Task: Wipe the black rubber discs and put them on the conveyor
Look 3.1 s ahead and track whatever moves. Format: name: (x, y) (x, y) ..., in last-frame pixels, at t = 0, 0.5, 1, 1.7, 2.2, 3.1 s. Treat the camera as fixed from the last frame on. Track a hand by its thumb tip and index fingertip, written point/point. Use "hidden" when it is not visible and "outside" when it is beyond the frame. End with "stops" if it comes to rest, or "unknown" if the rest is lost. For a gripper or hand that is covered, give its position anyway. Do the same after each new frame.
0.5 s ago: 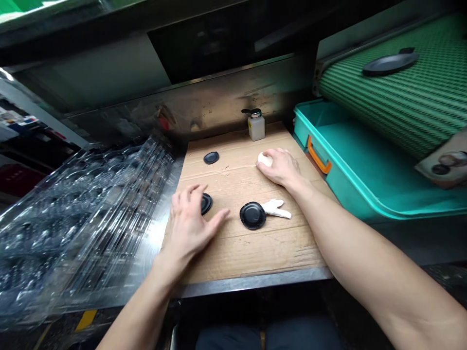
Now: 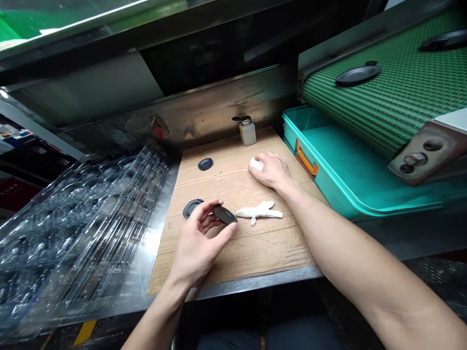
black rubber disc: (225, 215) (218, 216) (217, 221) (193, 207) (190, 203) hidden
black rubber disc: (358, 75) (358, 75) (358, 75) (358, 75) (358, 75) (340, 73)
left hand: (234, 224)/(221, 201) (216, 224)/(205, 214) (210, 228)/(205, 214) (187, 202)/(173, 187) (202, 208)/(192, 188) (387, 52)/(357, 56)

